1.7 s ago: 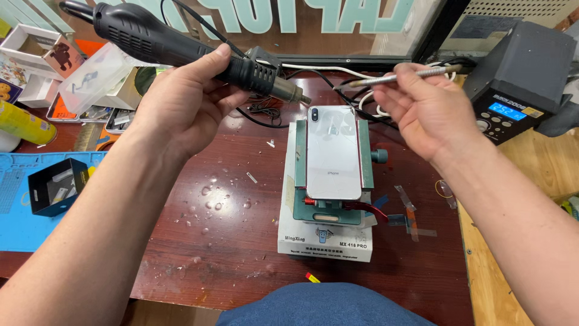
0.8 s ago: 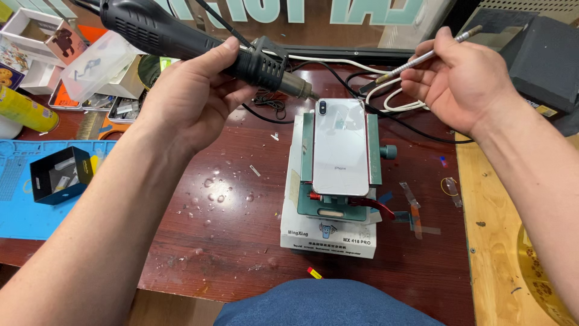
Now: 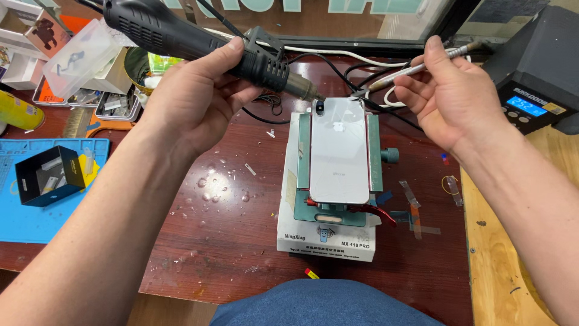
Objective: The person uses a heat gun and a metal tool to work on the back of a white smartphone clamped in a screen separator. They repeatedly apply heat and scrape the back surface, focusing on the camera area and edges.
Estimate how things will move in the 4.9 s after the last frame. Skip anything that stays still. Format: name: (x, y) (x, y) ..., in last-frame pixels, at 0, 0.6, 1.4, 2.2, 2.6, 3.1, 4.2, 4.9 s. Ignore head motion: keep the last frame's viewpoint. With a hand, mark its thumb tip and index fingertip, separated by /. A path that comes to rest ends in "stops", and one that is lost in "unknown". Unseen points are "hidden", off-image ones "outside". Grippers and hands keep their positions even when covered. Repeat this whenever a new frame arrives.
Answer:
black heat gun: (203, 45) (202, 45) (200, 48) (218, 38) (232, 28) (248, 21) (249, 23) (252, 26)
metal scraper tool: (414, 69) (378, 79) (398, 59) (397, 57) (394, 57) (390, 56) (385, 53) (381, 53)
left hand: (233, 43)/(242, 48) (233, 43)/(242, 50) (233, 45)/(243, 53) (247, 35)/(254, 45) (266, 26)/(264, 36) (286, 22)/(282, 35) (282, 24)/(278, 39) (285, 29)/(279, 40)
right hand: (434, 39)/(422, 60) (358, 95)/(357, 93) (377, 66)/(381, 76) (404, 35)/(396, 47) (397, 38)/(392, 46) (388, 39)/(386, 48) (385, 36)/(380, 46) (376, 39)/(373, 50)

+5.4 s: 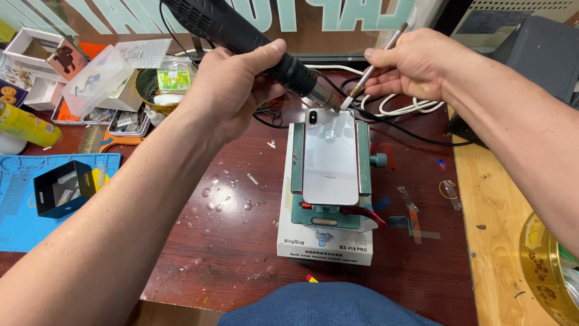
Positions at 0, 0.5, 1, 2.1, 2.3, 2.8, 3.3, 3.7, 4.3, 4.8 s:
metal scraper tool: (373, 66) (382, 67) (380, 67) (374, 63) (374, 67) (377, 73) (367, 61) (361, 66) (364, 75) (363, 56)
right hand: (369, 51)/(367, 63) (388, 53)/(386, 41) (384, 53)/(384, 43) (374, 51)/(373, 50) (375, 55)/(374, 57) (379, 58)/(373, 65) (365, 51)/(364, 53) (357, 55)/(357, 57) (365, 61)/(361, 68) (361, 45)/(360, 45)

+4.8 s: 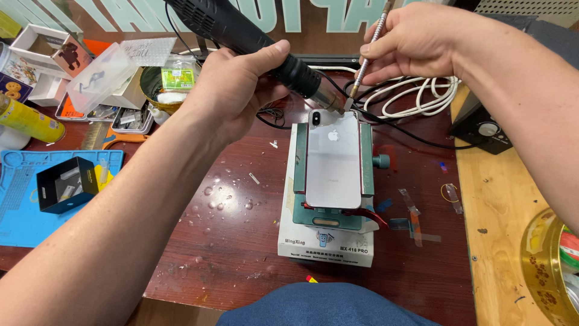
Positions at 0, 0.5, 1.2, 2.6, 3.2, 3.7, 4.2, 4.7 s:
black heat gun: (251, 42) (249, 43) (236, 44) (244, 40) (242, 39) (238, 37) (229, 38) (232, 38)
metal scraper tool: (367, 57) (371, 56) (390, 56) (388, 69) (384, 85) (384, 90) stops
left hand: (283, 45)/(276, 57) (283, 47)/(276, 57) (266, 43)/(267, 53) (276, 41)/(272, 52) (279, 42)/(274, 53) (271, 38)/(267, 47) (261, 40)/(260, 50) (265, 41)/(262, 52)
right hand: (365, 46)/(365, 46) (370, 44)/(367, 35) (394, 38)/(390, 34) (392, 53)/(388, 50) (390, 69)/(386, 73) (388, 77)/(386, 80) stops

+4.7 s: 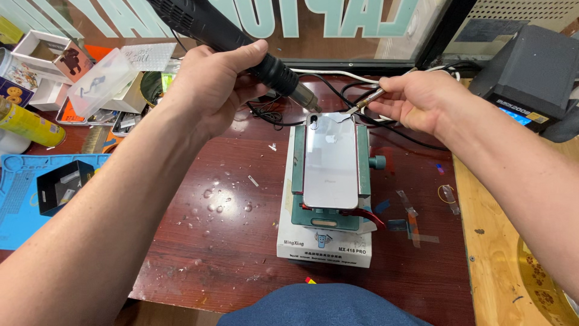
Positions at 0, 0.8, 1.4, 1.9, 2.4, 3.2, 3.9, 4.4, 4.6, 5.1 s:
black heat gun: (228, 42) (220, 47) (215, 45) (223, 46) (225, 48) (205, 51) (237, 43) (245, 46) (242, 49) (221, 44)
metal scraper tool: (381, 91) (430, 62) (388, 87) (388, 94) (381, 99) (385, 90) (371, 78) (369, 85) (367, 86) (418, 131)
left hand: (260, 44)/(258, 55) (252, 49)/(249, 57) (250, 47)/(246, 64) (254, 46)/(253, 56) (257, 50)/(255, 61) (236, 49)/(238, 57) (269, 46)/(266, 59) (274, 51)/(271, 63) (274, 51)/(271, 64) (252, 48)/(250, 63)
right hand: (385, 79)/(380, 82) (417, 67)/(418, 58) (402, 72)/(397, 76) (399, 79)/(395, 87) (395, 84)/(398, 92) (397, 71)/(391, 76) (374, 63)/(373, 70) (372, 68)/(370, 74) (371, 70)/(370, 75) (392, 124)/(386, 126)

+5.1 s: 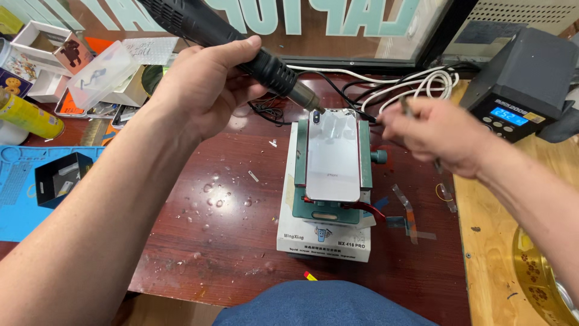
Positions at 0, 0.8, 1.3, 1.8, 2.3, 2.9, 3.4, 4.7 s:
black heat gun: (222, 38) (187, 81) (190, 68) (185, 63) (158, 78) (132, 109) (135, 125) (198, 85)
metal scraper tool: (416, 127) (411, 188) (405, 195) (412, 186) (402, 217) (351, 201) (420, 231) (450, 216)
green phone clamp: (332, 177) (335, 197) (332, 190) (328, 190) (327, 191) (321, 192) (335, 186) (333, 187)
left hand: (252, 43)/(251, 58) (223, 81)/(225, 84) (221, 72)/(226, 81) (218, 69)/(221, 80) (190, 87)/(195, 93) (167, 113)/(172, 116) (173, 129)/(174, 129) (237, 98)/(239, 106)
right hand: (391, 120)/(384, 122) (377, 158)/(380, 172) (379, 146)/(384, 167) (384, 178)/(386, 191) (382, 185)/(381, 180) (321, 206)/(340, 204) (386, 199)/(379, 192) (421, 215)/(423, 223)

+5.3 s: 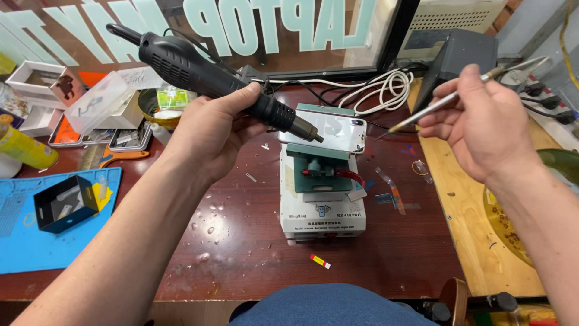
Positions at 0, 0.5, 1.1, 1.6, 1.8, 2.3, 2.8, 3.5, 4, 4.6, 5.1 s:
black heat gun: (223, 85) (224, 97) (241, 101) (263, 96) (270, 96) (271, 96) (268, 95) (274, 96) (281, 96) (281, 95) (273, 94)
metal scraper tool: (439, 104) (412, 108) (413, 127) (412, 131) (405, 133) (399, 128) (414, 129) (409, 132) (411, 139) (422, 133) (409, 133)
left hand: (252, 86)/(251, 89) (255, 97)/(255, 100) (271, 101)/(266, 106) (295, 98)/(286, 103) (303, 99)/(294, 106) (305, 101)/(294, 106) (301, 97)/(294, 106) (308, 102)/(298, 106) (312, 104)/(302, 106) (314, 99)/(306, 103) (306, 97)/(298, 103)
right hand: (474, 68)/(443, 93) (426, 87)/(410, 103) (435, 105)/(430, 108) (431, 115)/(428, 120) (425, 117)/(420, 122) (417, 110)/(412, 115) (433, 118)/(429, 115) (428, 121)/(426, 120) (429, 131)/(427, 128) (437, 119)/(437, 123) (426, 119)/(426, 124)

